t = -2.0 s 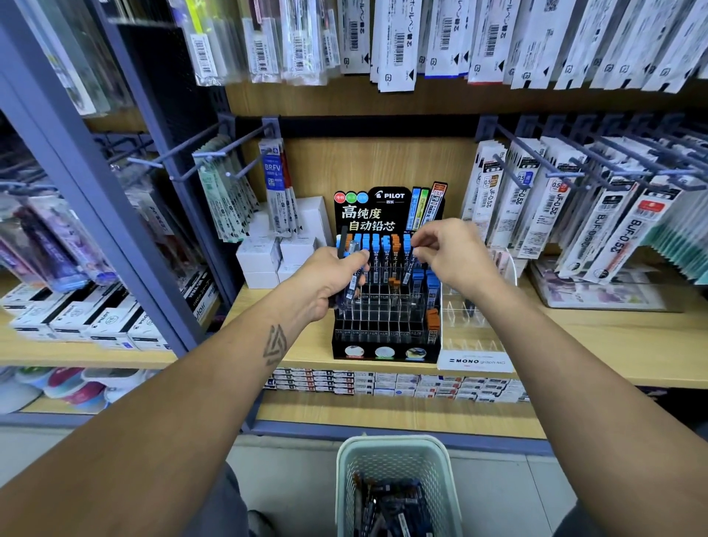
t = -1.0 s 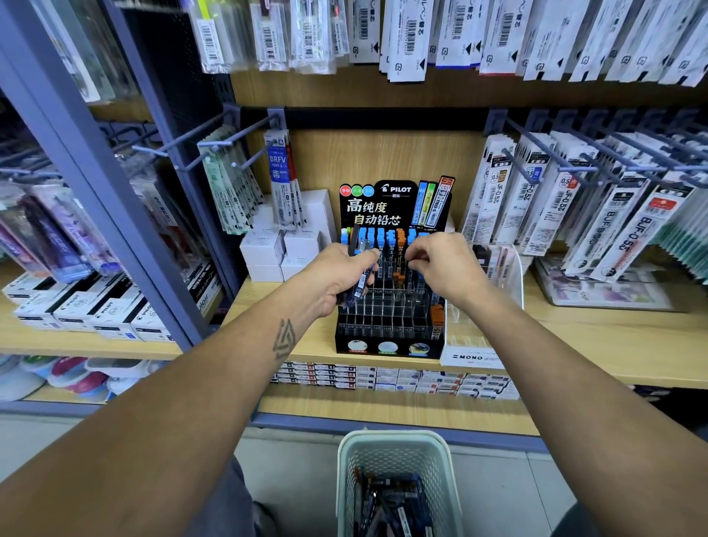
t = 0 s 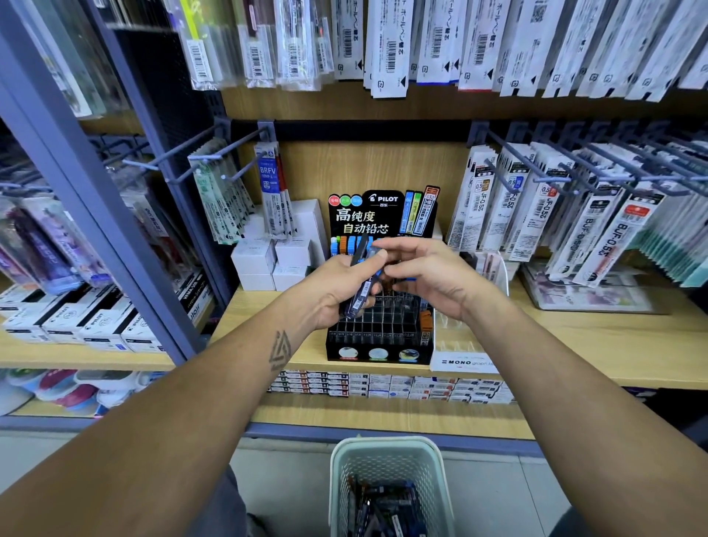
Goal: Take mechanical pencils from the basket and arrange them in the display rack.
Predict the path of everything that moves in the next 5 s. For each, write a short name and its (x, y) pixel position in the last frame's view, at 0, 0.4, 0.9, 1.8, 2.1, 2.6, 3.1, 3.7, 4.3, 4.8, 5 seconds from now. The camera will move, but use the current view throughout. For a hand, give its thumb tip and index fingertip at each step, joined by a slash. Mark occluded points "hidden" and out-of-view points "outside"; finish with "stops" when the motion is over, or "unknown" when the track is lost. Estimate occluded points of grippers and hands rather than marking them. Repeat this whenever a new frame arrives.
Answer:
bunch of lead cases: (360, 286) (365, 300) (357, 295) (396, 264) (414, 268) (413, 277) (406, 272) (358, 269) (363, 271) (351, 270) (351, 270)
black lead case: (361, 250) (376, 259) (392, 246) (483, 252) (484, 276) (470, 294) (466, 306) (466, 306) (466, 306) hidden hidden
blue-capped lead case: hidden hidden hidden hidden hidden hidden hidden (386, 256) (398, 262) (401, 277) (401, 277)
left hand: (389, 251)/(387, 275) (401, 268)/(394, 290) (392, 271)/(382, 285) (422, 241)/(423, 251) (441, 247)/(440, 256) (438, 253)/(438, 263) (430, 248)/(428, 258) (381, 238)/(377, 254) (393, 245)/(386, 255) (377, 244)/(373, 255) (376, 245)/(373, 256)
right hand: (386, 270)/(375, 248) (383, 248)/(377, 245) (403, 240)/(404, 237) (484, 234)/(486, 225) (488, 264)/(487, 256) (478, 286)/(477, 282) (443, 255)/(449, 258) (385, 274)/(390, 262) (394, 268)/(390, 235) (402, 266)/(401, 263) (401, 264)/(400, 261)

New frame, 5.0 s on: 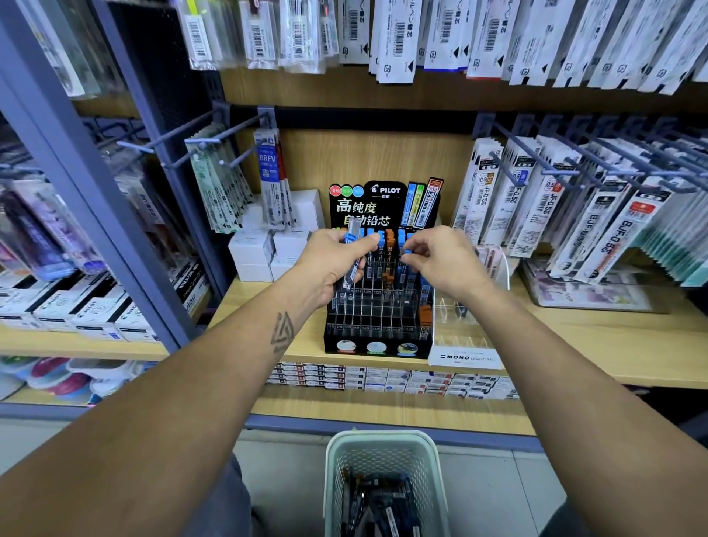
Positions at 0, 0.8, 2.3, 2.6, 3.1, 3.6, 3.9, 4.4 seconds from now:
bunch of lead cases: (351, 261) (360, 267) (356, 264) (356, 264) (359, 267) (360, 269) (362, 288) (360, 289)
left hand: (377, 237)/(373, 248) (385, 241)/(381, 254) (382, 242)/(376, 252) (383, 242)/(378, 251) (386, 244)/(382, 254) (392, 249)/(382, 258) (408, 270)/(391, 270) (404, 248)/(400, 272)
right hand: (402, 257)/(401, 254) (399, 266)/(401, 256) (411, 253)/(404, 246) (401, 260)/(403, 248) (398, 265)/(397, 257) (400, 258)/(398, 255) (381, 246)/(383, 245) (400, 244)/(393, 242)

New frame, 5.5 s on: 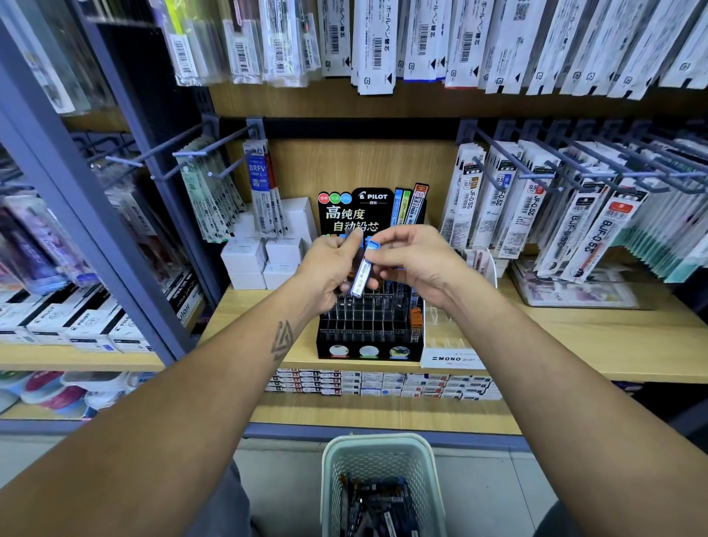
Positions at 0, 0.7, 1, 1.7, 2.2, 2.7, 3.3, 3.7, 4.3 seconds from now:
bunch of lead cases: (344, 277) (354, 278) (350, 279) (351, 280) (356, 288) (354, 298) (353, 270) (358, 269) (360, 280)
blue-capped lead case: (363, 272) (413, 255) (404, 272) (405, 278) (403, 284) hidden hidden hidden hidden
orange-capped lead case: hidden hidden hidden (358, 276) (374, 278) (398, 265) (382, 255) (400, 272) (436, 249)
left hand: (361, 232)/(367, 257) (374, 248)/(375, 266) (372, 247)/(373, 265) (369, 260)/(380, 273) (382, 256)/(388, 275) (388, 285)/(390, 284) (381, 257)/(377, 242) (384, 258)/(381, 250) (384, 291)/(389, 286)
right hand: (367, 259)/(370, 248) (424, 240)/(422, 231) (404, 258)/(400, 252) (407, 259)/(403, 253) (402, 266)/(400, 261) (403, 258)/(403, 245) (391, 274)/(391, 260) (397, 275)/(387, 253) (440, 242)/(442, 226)

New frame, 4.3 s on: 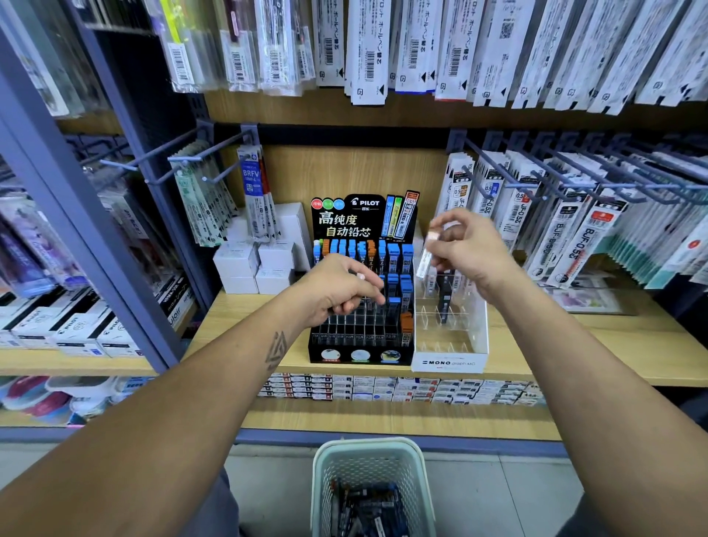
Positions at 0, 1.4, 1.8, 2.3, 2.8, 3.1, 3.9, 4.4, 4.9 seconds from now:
bunch of lead cases: (352, 285) (325, 317) (328, 315) hidden hidden hidden hidden hidden hidden
orange-capped lead case: (426, 255) (391, 314) (394, 318) hidden hidden hidden (393, 328) stops
pink lead case: hidden hidden hidden (367, 289) (381, 288) (388, 275) (485, 249) (478, 266) (472, 273)
black lead case: hidden hidden hidden (355, 295) (367, 298) (360, 297) (404, 259) (423, 272) (433, 268)
left hand: (375, 295)/(381, 291) (349, 326)/(357, 324) (358, 324)/(365, 323) (370, 297)/(387, 282) (388, 295)/(401, 279) (381, 288)/(390, 281) (410, 244)/(419, 243) (435, 257)/(441, 250) (433, 281)/(439, 271)
right hand: (431, 248)/(432, 232) (391, 298)/(390, 292) (391, 298)/(389, 292) (384, 271)/(382, 269) (391, 281)/(386, 267) (401, 274)/(393, 260) (480, 247)/(478, 233) (477, 256)/(477, 249) (475, 262)/(473, 255)

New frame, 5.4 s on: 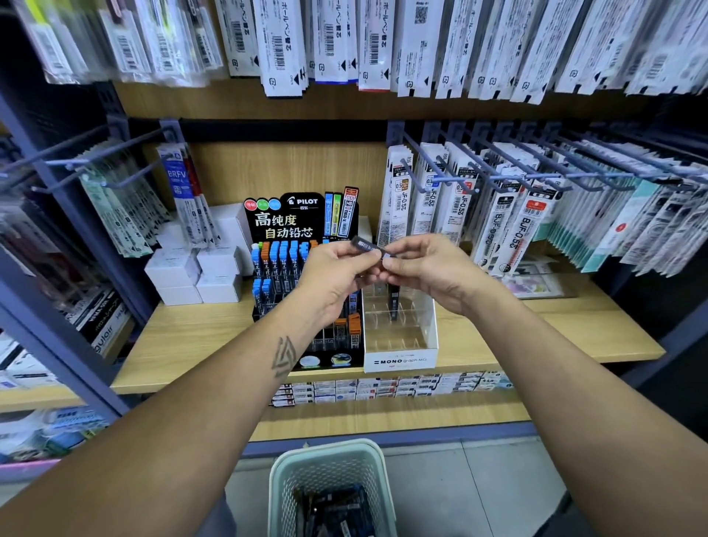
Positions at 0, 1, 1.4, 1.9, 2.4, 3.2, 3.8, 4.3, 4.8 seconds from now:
black lead case: (371, 248) (397, 289) (397, 294) stops
bunch of blue-capped lead cases: hidden hidden hidden hidden hidden hidden (332, 530) (332, 521) (326, 514)
left hand: (379, 262)/(378, 258) (362, 287)/(368, 279) (361, 289)/(369, 283) (353, 293)/(365, 291) (313, 519)/(317, 518) outside (335, 514)/(332, 522) (353, 510)/(345, 524) (347, 504)/(339, 518)
right hand: (389, 267)/(383, 255) (397, 289)/(391, 279) (400, 290)/(391, 282) (407, 279)/(389, 273) (341, 521)/(340, 511) outside/(351, 526) (340, 514)/(355, 521) outside (350, 513)/(337, 511)

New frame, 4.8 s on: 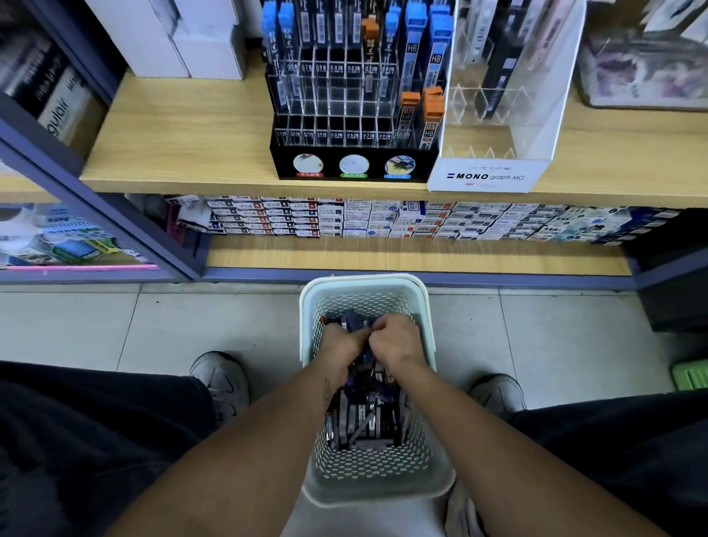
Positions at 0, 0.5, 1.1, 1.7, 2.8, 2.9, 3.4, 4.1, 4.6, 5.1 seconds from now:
bunch of blue-capped lead cases: (357, 338) (354, 303) (395, 12) outside outside outside outside outside outside outside
blue-capped lead case: hidden hidden hidden outside outside outside outside (293, 19) hidden hidden
left hand: (380, 332)/(370, 342) (382, 315)/(379, 311) (443, 47)/(435, 34) outside outside outside outside outside outside outside
right hand: (383, 340)/(369, 336) (402, 279)/(392, 274) outside outside outside outside outside outside outside outside

